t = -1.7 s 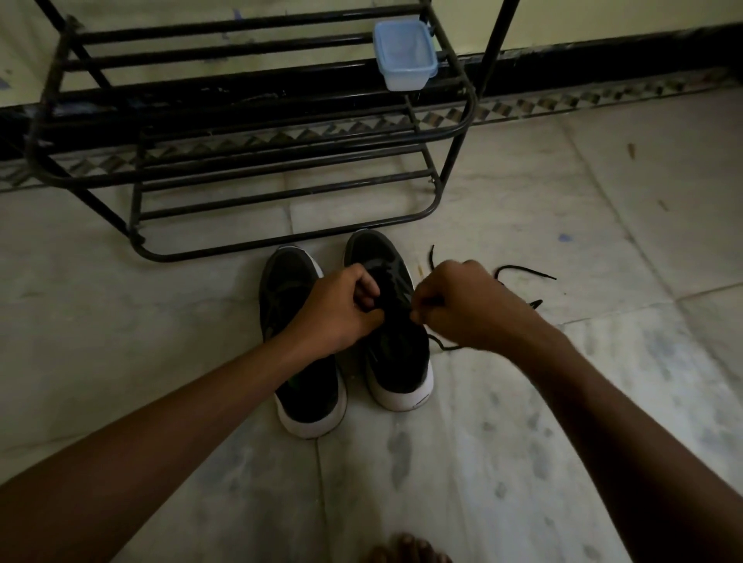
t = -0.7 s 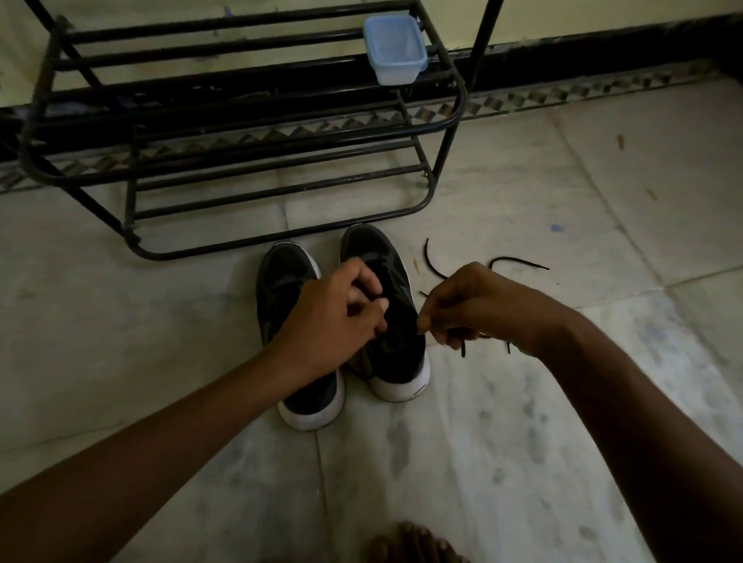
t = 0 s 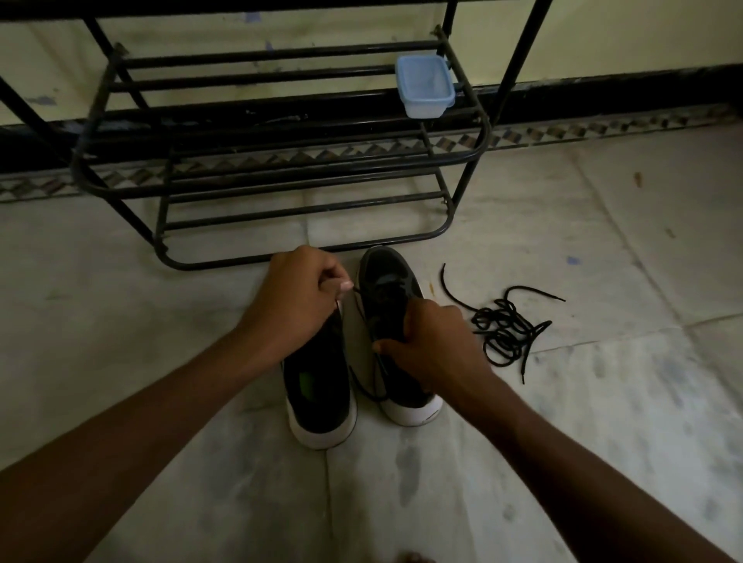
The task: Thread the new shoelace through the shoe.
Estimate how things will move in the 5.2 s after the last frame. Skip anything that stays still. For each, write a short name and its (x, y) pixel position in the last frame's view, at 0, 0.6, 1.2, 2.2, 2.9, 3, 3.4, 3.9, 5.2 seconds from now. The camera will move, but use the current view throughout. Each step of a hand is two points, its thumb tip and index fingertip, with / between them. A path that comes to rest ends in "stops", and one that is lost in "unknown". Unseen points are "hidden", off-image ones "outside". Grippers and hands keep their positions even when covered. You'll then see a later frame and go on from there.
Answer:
new black shoelace: (362, 348) (431, 300) (419, 298) (416, 310) (406, 309) (403, 307) (411, 310) (402, 317) (402, 302)
left hand: (349, 280)/(352, 288) (419, 296)/(420, 301) (410, 315)/(397, 302) (383, 290)/(391, 299) (396, 312)/(401, 292) (399, 312)/(399, 297) (368, 301)/(377, 303) (401, 288)/(401, 289) (391, 298)/(392, 288)
right hand: (379, 344)/(405, 329) (441, 289)/(448, 286) (435, 291)/(434, 292) (446, 282)/(439, 303) (419, 310)/(408, 305) (410, 308)/(403, 304) (443, 296)/(439, 300) (417, 328)/(404, 318) (414, 302)/(416, 295)

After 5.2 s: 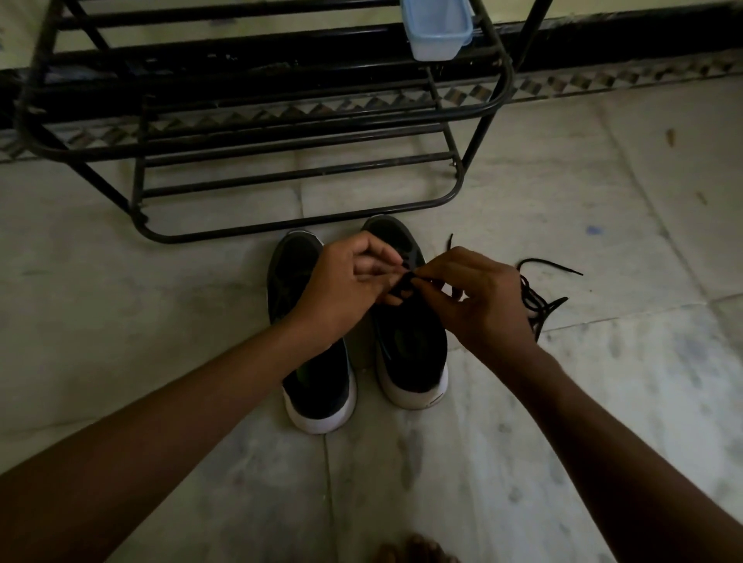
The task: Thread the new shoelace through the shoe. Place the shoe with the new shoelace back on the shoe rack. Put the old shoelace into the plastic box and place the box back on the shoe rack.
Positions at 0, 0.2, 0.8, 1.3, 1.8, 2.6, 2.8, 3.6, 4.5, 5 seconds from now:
black sneaker with white sole: (405, 318) (405, 318) (405, 318) (405, 318) (398, 313) (613, 348) hidden outside outside outside
black sneaker with white sole: (311, 354) (311, 354) (311, 354) (311, 354) (306, 333) (380, 420) hidden outside outside outside
new black shoelace: (406, 281) (405, 283) (407, 287) (413, 296) outside stops
left hand: (393, 276)/(394, 265) (394, 281)/(393, 266) (373, 279)/(382, 276) (336, 302)/(360, 286) (337, 409)/(318, 389) (440, 475)/(401, 369) unknown
right hand: (420, 280)/(422, 272) (420, 281)/(419, 272) (440, 285)/(434, 284) (459, 307)/(449, 307) (405, 393)/(412, 371) (664, 289)/(626, 274) unknown

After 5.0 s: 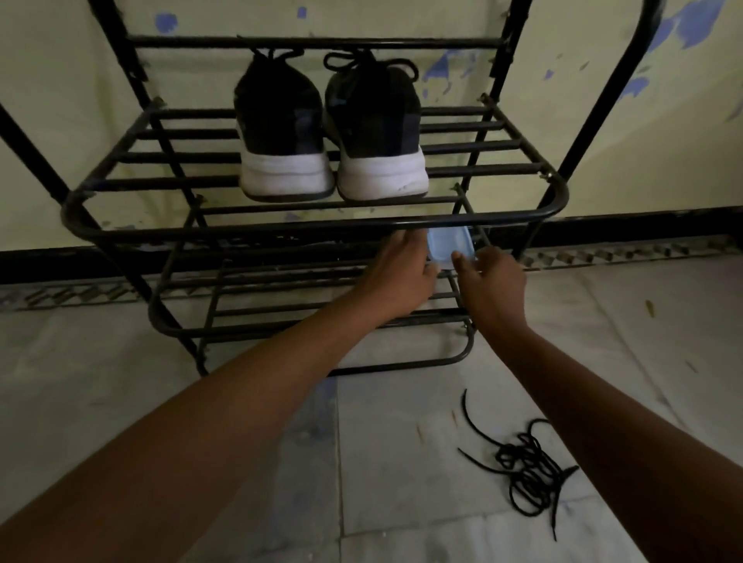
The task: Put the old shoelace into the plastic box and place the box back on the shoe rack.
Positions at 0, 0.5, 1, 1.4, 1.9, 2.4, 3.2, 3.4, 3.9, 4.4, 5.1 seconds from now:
old tangled black shoelace: (531, 470) (531, 470) (531, 470) (531, 470) (531, 470) (531, 470) (531, 470) (531, 470) (531, 470) (531, 470) (513, 474)
small white plastic box: (449, 250) (445, 274) (383, 403) (366, 445) (342, 455) (339, 470) (339, 453) (325, 431) (332, 467) (337, 478) (329, 482)
blue plastic lid: (449, 245) (446, 269) (384, 404) (368, 449) (342, 459) (337, 474) (338, 472) (340, 472) (384, 479) (388, 497) (388, 497)
left hand: (438, 263)/(429, 228) (427, 278)/(423, 257) (349, 373)/(382, 366) (362, 415)/(374, 409) (326, 418)/(349, 430) (338, 423)/(347, 439) (339, 419)/(348, 423) (308, 406)/(317, 404) (319, 441)/(322, 442) (324, 448)/(319, 439) (477, 480)/(486, 468)
right hand: (456, 250)/(467, 257) (471, 283)/(468, 283) (406, 430)/(412, 433) (373, 440)/(383, 404) (347, 452)/(367, 427) (341, 451)/(344, 426) (349, 451)/(359, 428) (358, 457)/(366, 445) (395, 507)/(389, 482) (431, 525)/(426, 469) (529, 487)/(508, 467)

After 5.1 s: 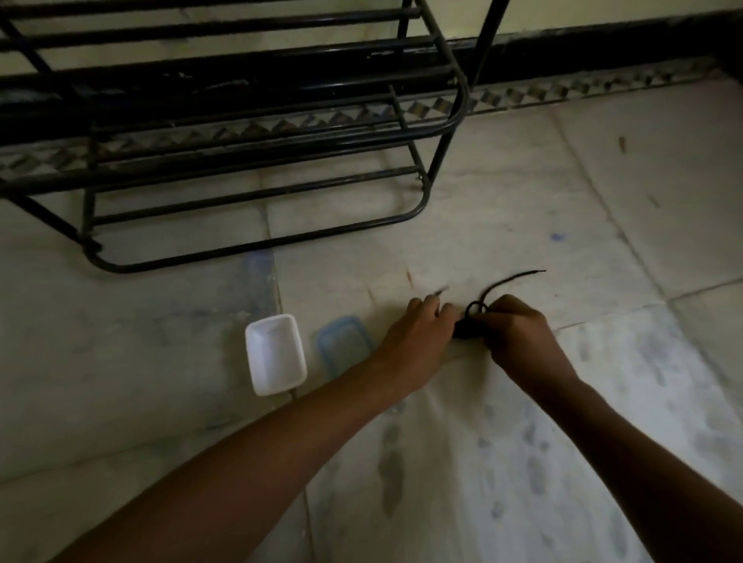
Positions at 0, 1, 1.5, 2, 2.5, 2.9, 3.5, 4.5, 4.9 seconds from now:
old tangled black shoelace: (471, 323) (260, 341) (257, 356) (258, 359) (256, 362) (265, 364) stops
left hand: (434, 334)/(444, 321) (242, 347)/(232, 352) (234, 366)/(235, 329) (230, 349)/(242, 315) (218, 353)/(230, 340) (244, 379)/(260, 362) (241, 376)/(257, 358) (268, 409)/(261, 373) (253, 358)/(251, 350)
right hand: (487, 333)/(466, 318) (271, 337)/(261, 324) (290, 359)/(260, 340) (289, 351)/(266, 347) (291, 366)/(270, 353) (286, 349)/(259, 304) (308, 334)/(275, 320) (282, 346)/(282, 344) (309, 336)/(275, 340)

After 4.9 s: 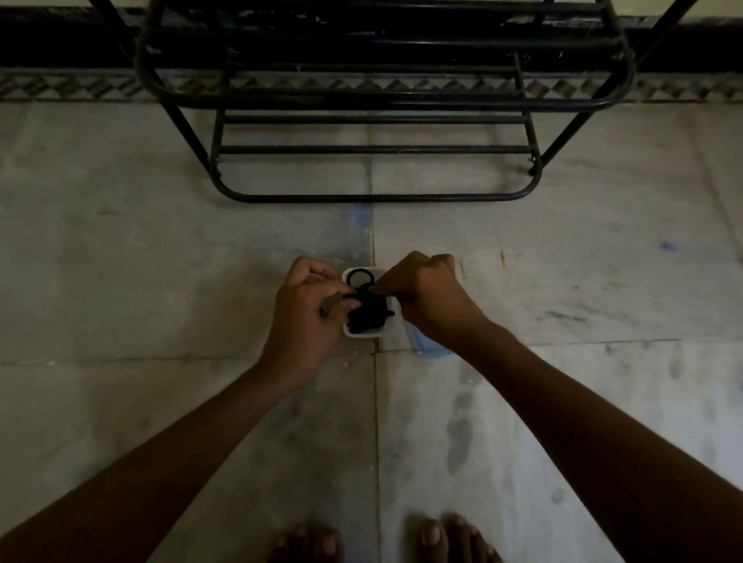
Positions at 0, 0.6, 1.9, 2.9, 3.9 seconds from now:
blue plastic lid: (427, 339) (427, 339) (427, 339) (426, 275) (381, 296)
left hand: (353, 301)/(351, 293) (347, 294)/(361, 287) (360, 315)/(359, 302) (364, 305)/(345, 292) (366, 296)/(359, 288)
right hand: (406, 292)/(373, 289) (381, 318)/(373, 307) (364, 313)/(375, 306) (430, 288)/(433, 260) (371, 330)/(379, 288)

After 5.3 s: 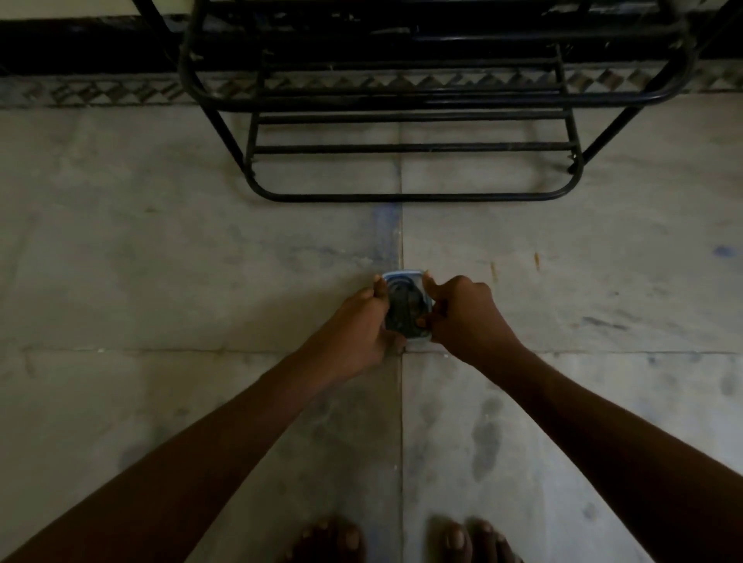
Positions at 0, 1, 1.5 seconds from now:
old tangled black shoelace: (405, 308) (588, 66) outside
small white plastic box: (405, 309) (577, 76) outside
blue plastic lid: (405, 303) (602, 50) outside
left hand: (399, 331)/(388, 281) (563, 141)/(573, 16) (584, 35)/outside
right hand: (425, 315)/(426, 291) (632, 44)/outside outside

